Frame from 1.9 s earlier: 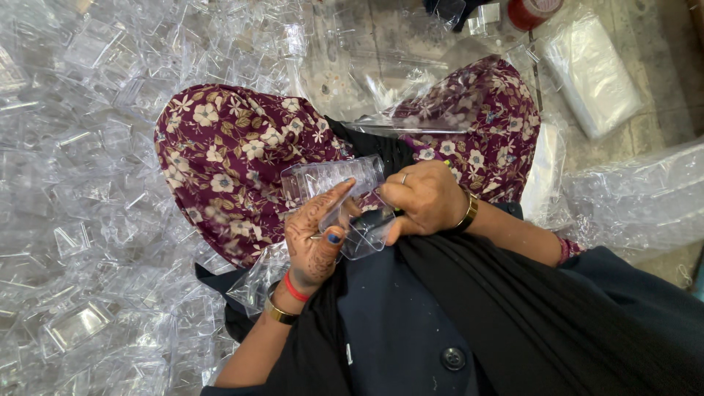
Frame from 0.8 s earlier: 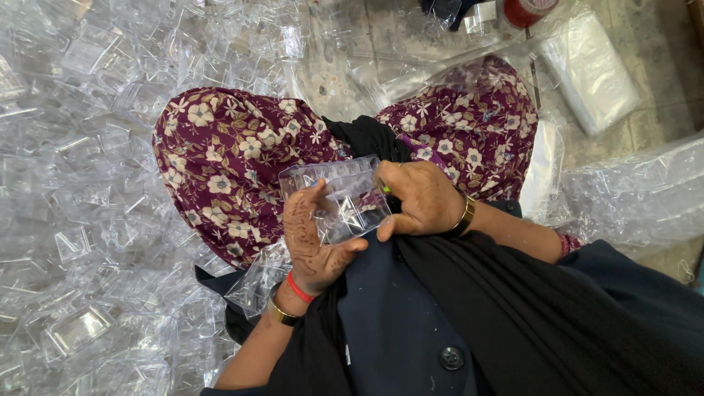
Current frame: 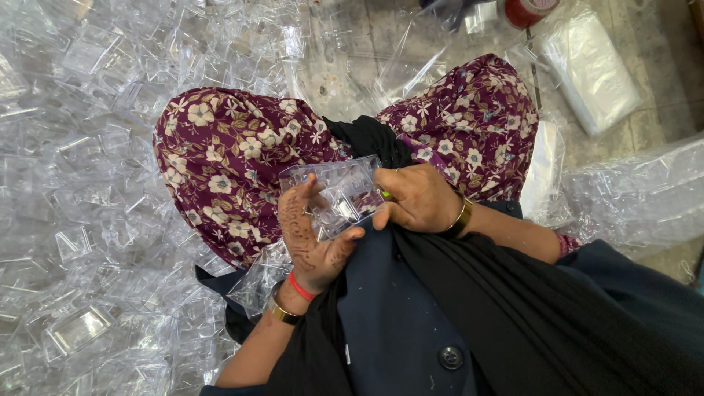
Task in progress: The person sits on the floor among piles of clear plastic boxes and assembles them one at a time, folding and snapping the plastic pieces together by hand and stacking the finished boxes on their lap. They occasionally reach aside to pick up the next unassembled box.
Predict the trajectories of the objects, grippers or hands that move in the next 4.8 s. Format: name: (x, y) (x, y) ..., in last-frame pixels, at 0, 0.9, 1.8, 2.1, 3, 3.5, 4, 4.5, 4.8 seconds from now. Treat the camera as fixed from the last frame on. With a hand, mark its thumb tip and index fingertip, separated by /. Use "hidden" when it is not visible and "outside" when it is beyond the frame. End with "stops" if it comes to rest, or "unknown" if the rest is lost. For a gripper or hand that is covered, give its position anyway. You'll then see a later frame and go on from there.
small clear plastic box: (345, 200) (256, 194) hidden hidden hidden hidden hidden hidden hidden
small clear plastic box: hidden hidden hidden hidden (301, 185) (364, 199) (358, 219) (361, 226) (355, 226)
small green-handled cutter: (385, 194) (383, 151) (382, 162) (384, 150) (399, 182) (409, 203) (393, 179) (386, 189) (388, 198)
left hand: (364, 236)/(310, 179) (281, 201)/(259, 206) (277, 209)/(253, 183) (162, 188)/(105, 177) (283, 194)/(265, 163) (345, 235)/(342, 166) (316, 228)/(344, 182) (337, 225)/(350, 193) (340, 226)/(346, 193)
right hand: (374, 222)/(381, 186) (372, 178)/(374, 138) (377, 187)/(368, 147) (370, 175)/(366, 134) (373, 216)/(365, 149) (383, 223)/(373, 160) (400, 244)/(374, 165) (393, 263)/(381, 186) (383, 255)/(388, 194)

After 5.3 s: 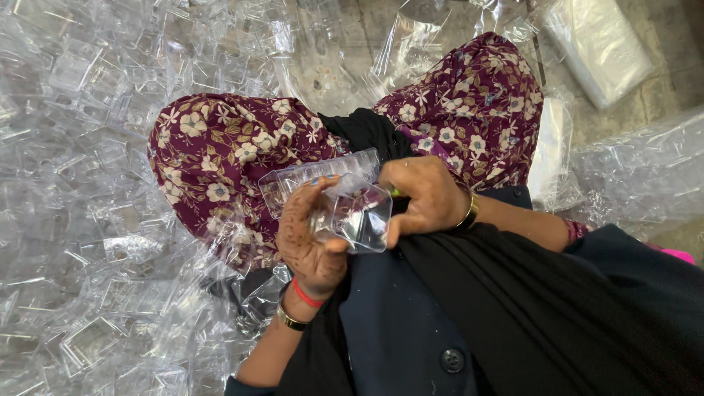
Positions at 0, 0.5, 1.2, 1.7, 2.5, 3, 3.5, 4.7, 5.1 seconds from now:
small clear plastic box: (357, 219) (355, 214) (348, 204) (345, 201) (354, 213) (350, 214) (352, 212) (349, 203) (344, 199)
left hand: (343, 245)/(319, 182) (366, 262)/(312, 202) (370, 249)/(315, 198) (322, 230)/(312, 173) (375, 255)/(335, 212) (377, 240)/(333, 211) (380, 240)/(339, 216) (297, 202)/(310, 169) (337, 224)/(319, 169)
right hand: (387, 245)/(387, 190) (386, 251)/(379, 179) (373, 223)/(378, 181) (377, 214)/(390, 191) (380, 243)/(375, 178) (375, 237)/(383, 193) (378, 236)/(379, 181) (376, 225)/(390, 190) (381, 225)/(384, 181)

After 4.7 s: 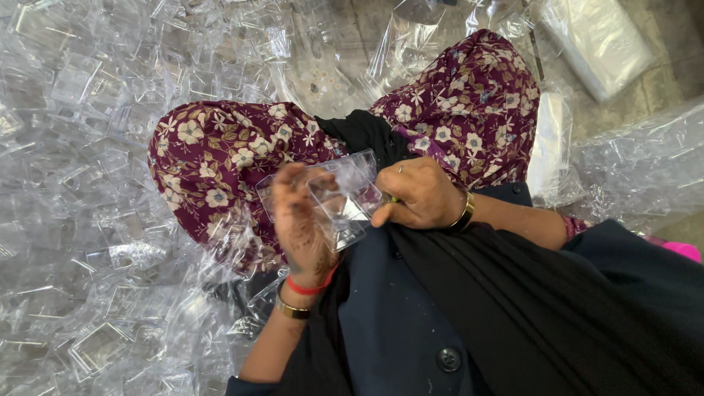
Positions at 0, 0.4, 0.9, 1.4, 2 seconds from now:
small clear plastic box: (345, 205) (340, 200) (343, 195) (331, 174) (225, 231)
small green-handled cutter: (393, 199) (387, 185) (384, 195) (396, 174) (377, 164)
left hand: (292, 204)/(306, 172) (332, 225)/(314, 172) (364, 234)/(323, 191) (294, 200)/(292, 179) (205, 254)/(196, 233)
right hand: (373, 226)/(386, 191) (377, 226)/(380, 182) (367, 218)/(382, 188) (375, 197)/(383, 175) (362, 190)/(363, 147)

